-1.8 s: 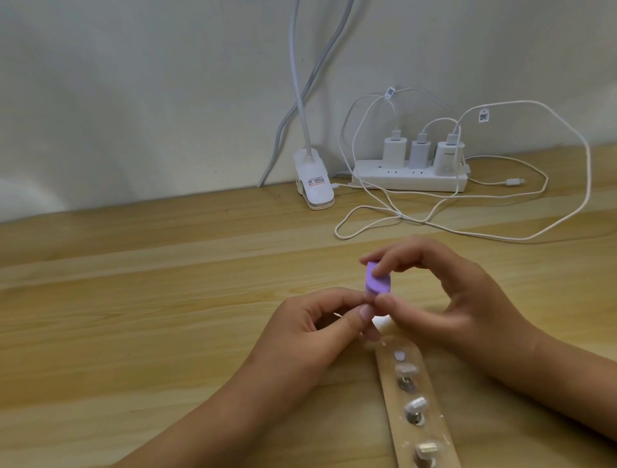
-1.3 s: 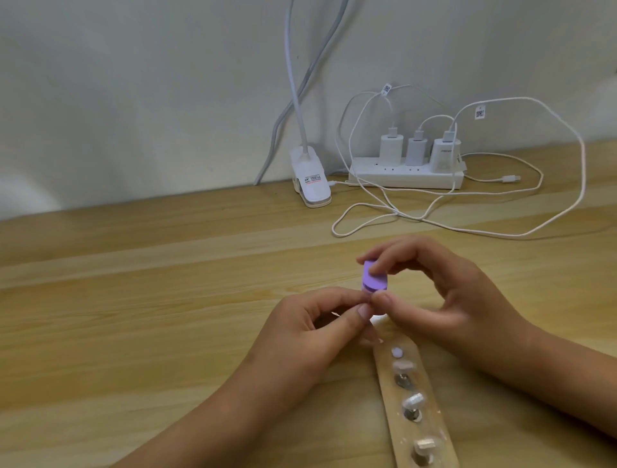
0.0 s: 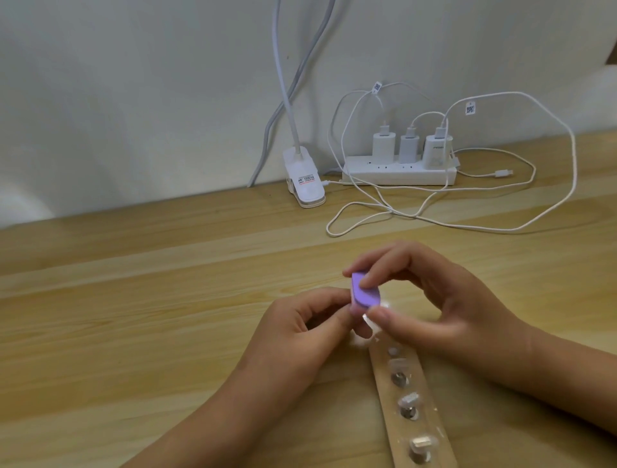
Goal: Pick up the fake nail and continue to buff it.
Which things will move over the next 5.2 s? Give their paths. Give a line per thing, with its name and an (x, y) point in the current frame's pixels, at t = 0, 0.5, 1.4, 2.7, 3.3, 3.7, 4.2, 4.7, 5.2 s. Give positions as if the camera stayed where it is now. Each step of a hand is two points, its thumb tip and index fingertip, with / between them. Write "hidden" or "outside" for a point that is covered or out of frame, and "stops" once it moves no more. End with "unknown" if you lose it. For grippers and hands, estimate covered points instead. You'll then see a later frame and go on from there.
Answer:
purple and pink nail buffer: (364, 291) (367, 279) (365, 284) (372, 278) (363, 285) (363, 285) (374, 274) (365, 286) (376, 282)
left hand: (369, 304)/(383, 312) (364, 307)/(384, 311) (369, 308)/(386, 299) (368, 313)/(336, 293) (369, 312)/(337, 291) (369, 311)/(334, 291) (368, 309)/(336, 291) (366, 311)/(335, 297) (372, 316)/(338, 304)
right hand: (364, 309)/(367, 282) (366, 303)/(370, 277) (372, 289)/(367, 275) (381, 275)/(367, 269) (369, 281)/(363, 277) (372, 277)/(366, 276) (378, 275)/(376, 272) (373, 278)/(375, 279) (380, 281)/(372, 275)

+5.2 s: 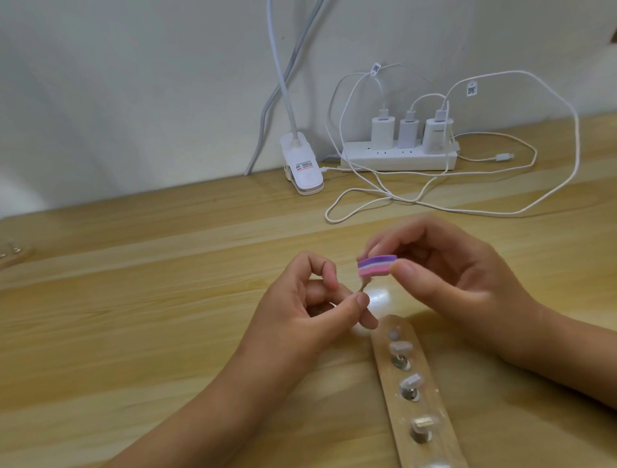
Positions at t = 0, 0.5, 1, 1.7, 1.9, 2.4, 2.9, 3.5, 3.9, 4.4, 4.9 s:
purple and pink nail buffer: (377, 265) (367, 273) (375, 269) (371, 265) (368, 271) (384, 239) (382, 246) (369, 268) (378, 253) (364, 272) (373, 259)
small fake nail on metal stand: (365, 281) (370, 286) (367, 283) (365, 283) (363, 280) (356, 266) (362, 280) (366, 281) (354, 273) (359, 288) (358, 274)
left hand: (373, 299)/(339, 288) (369, 296)/(337, 287) (369, 295)/(337, 287) (371, 297)/(336, 292) (367, 295)/(337, 285) (355, 280)/(370, 272) (368, 295)/(362, 292) (373, 297)/(365, 300) (367, 287)/(355, 274) (368, 296)/(342, 276) (363, 289)/(358, 282)
right hand: (381, 264)/(373, 258) (378, 269)/(371, 266) (381, 264)/(371, 260) (379, 270)/(376, 263) (372, 276)/(371, 269) (396, 243)/(379, 228) (390, 258)/(388, 237) (385, 271)/(376, 259) (400, 245)/(386, 238) (383, 260)/(370, 254) (384, 260)/(379, 250)

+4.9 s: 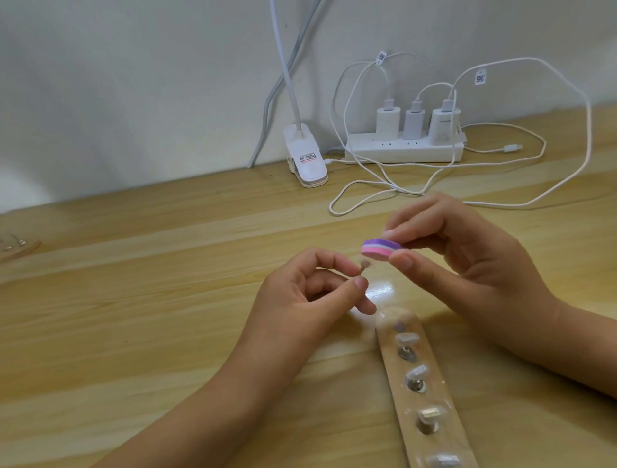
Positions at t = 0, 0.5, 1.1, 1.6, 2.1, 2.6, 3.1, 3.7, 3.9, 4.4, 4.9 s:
purple and pink nail buffer: (380, 249) (370, 261) (367, 277) (373, 264) (388, 233) (371, 263) (371, 262) (381, 224) (388, 220) (389, 217) (378, 278)
small fake nail on metal stand: (364, 265) hidden hidden hidden (364, 265) hidden hidden (408, 308) (401, 323) stops
whitish fake nail on metal stand: (407, 346) (407, 346) (407, 346) (407, 346) (407, 346) (407, 346) (407, 346) (407, 346) (407, 346) (390, 308) hidden
left hand: (369, 280)/(364, 273) (365, 274)/(378, 261) (375, 280)/(379, 278) (374, 279)/(383, 283) (372, 280)/(383, 279) (368, 277)/(378, 285) (364, 275)/(374, 281) (411, 321)/(426, 298) (378, 321)/(390, 292) (417, 329)/(397, 332) (374, 288)/(392, 288)
right hand: (391, 250)/(385, 240) (372, 279)/(371, 258) (375, 295)/(359, 237) (377, 283)/(355, 232) (382, 252)/(370, 212) (370, 281)/(352, 233) (372, 273)/(352, 233) (392, 235)/(364, 210) (399, 230)/(370, 204) (396, 227)/(371, 205) (383, 283)/(350, 240)

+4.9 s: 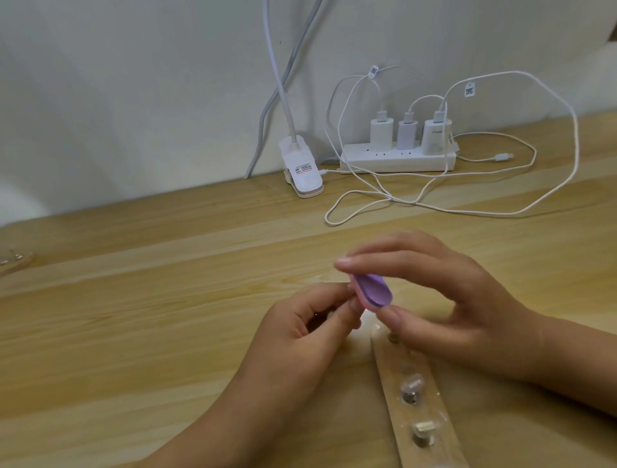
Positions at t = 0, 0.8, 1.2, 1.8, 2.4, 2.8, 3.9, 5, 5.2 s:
purple and pink nail buffer: (371, 290) (361, 285) (365, 309) (363, 276) (364, 294) (367, 292) (376, 270) (371, 270) (372, 273)
left hand: (368, 301)/(386, 300) (364, 297)/(374, 323) (365, 301)/(391, 307) (369, 300)/(388, 316) (363, 296)/(384, 300) (361, 293)/(381, 302) (371, 304)/(336, 301) (373, 300)/(364, 298) (367, 300)/(363, 299)
right hand: (376, 296)/(344, 253) (364, 296)/(338, 250) (362, 307)/(336, 261) (366, 290)/(336, 251) (364, 298)/(336, 255) (366, 295)/(339, 251) (377, 274)/(370, 264) (382, 265)/(373, 263) (376, 266)/(368, 263)

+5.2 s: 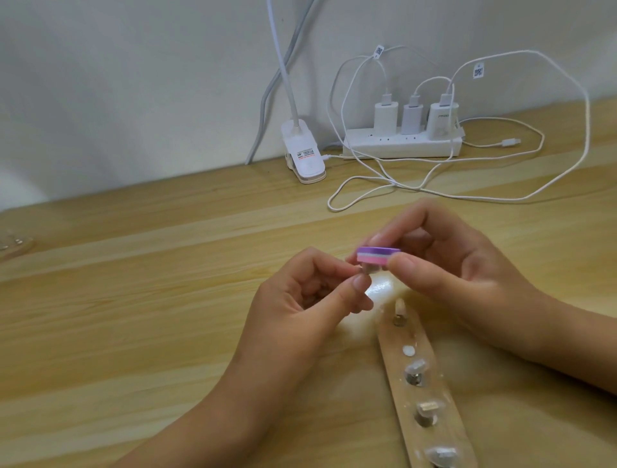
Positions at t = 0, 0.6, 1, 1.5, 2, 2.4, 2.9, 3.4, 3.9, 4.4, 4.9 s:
purple and pink nail buffer: (377, 256) (374, 263) (373, 258) (372, 262) (374, 244) (378, 244) (376, 265) (377, 252) (371, 251) (377, 246) (384, 227)
whitish fake nail on metal stand: (371, 268) hidden hidden hidden (352, 256) (354, 256) (359, 260) (364, 264) (362, 262) (355, 258) (357, 257)
left hand: (372, 283)/(368, 282) (373, 281)/(366, 285) (364, 275)/(361, 281) (362, 279)/(363, 284) (358, 269)/(360, 267) (357, 268)/(361, 267) (362, 275)/(363, 276) (369, 278)/(362, 279) (365, 274)/(360, 282) (356, 273)/(356, 277) (352, 268)/(370, 253)
right hand: (382, 248)/(373, 246) (382, 276)/(374, 249) (373, 281)/(370, 244) (376, 277)/(371, 243) (378, 270)/(372, 237) (380, 266)/(375, 217) (378, 273)/(363, 247) (383, 258)/(364, 247) (374, 265)/(365, 246) (377, 266)/(371, 225) (397, 233)/(373, 202)

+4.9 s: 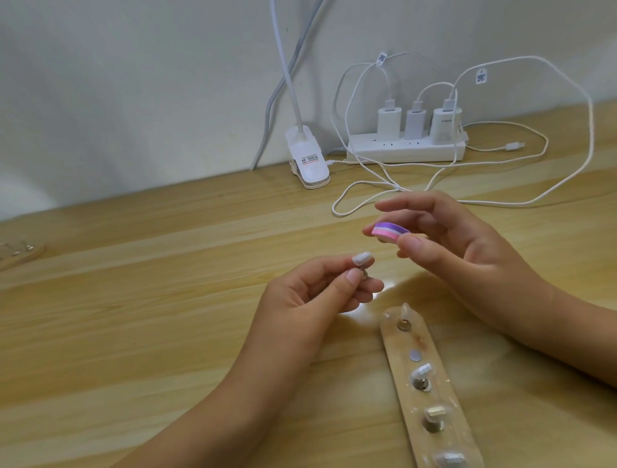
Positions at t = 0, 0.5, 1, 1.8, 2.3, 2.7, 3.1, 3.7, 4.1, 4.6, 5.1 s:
purple and pink nail buffer: (389, 233) (382, 239) (375, 258) (387, 249) (379, 259) (378, 257) (375, 254) (379, 250) (383, 239) (381, 249) (378, 256)
whitish fake nail on metal stand: (362, 262) (360, 263) (371, 269) (377, 275) (377, 270) (370, 268) (366, 269) (363, 264) (359, 260) (364, 265) (360, 265)
left hand: (358, 273)/(376, 258) (366, 279)/(364, 268) (377, 287)/(368, 288) (380, 291)/(368, 292) (379, 290)/(368, 293) (374, 286)/(358, 288) (371, 282)/(356, 282) (365, 279)/(353, 279) (360, 276)/(350, 276) (367, 282)/(362, 281) (365, 280)/(358, 283)
right hand: (402, 238)/(378, 208) (393, 246)/(374, 221) (394, 255)/(384, 254) (393, 236)/(390, 253) (389, 256)/(384, 257) (388, 256)/(384, 254) (387, 261)/(359, 235) (390, 261)/(365, 233) (401, 250)/(372, 222) (389, 256)/(365, 232) (377, 256)/(359, 235)

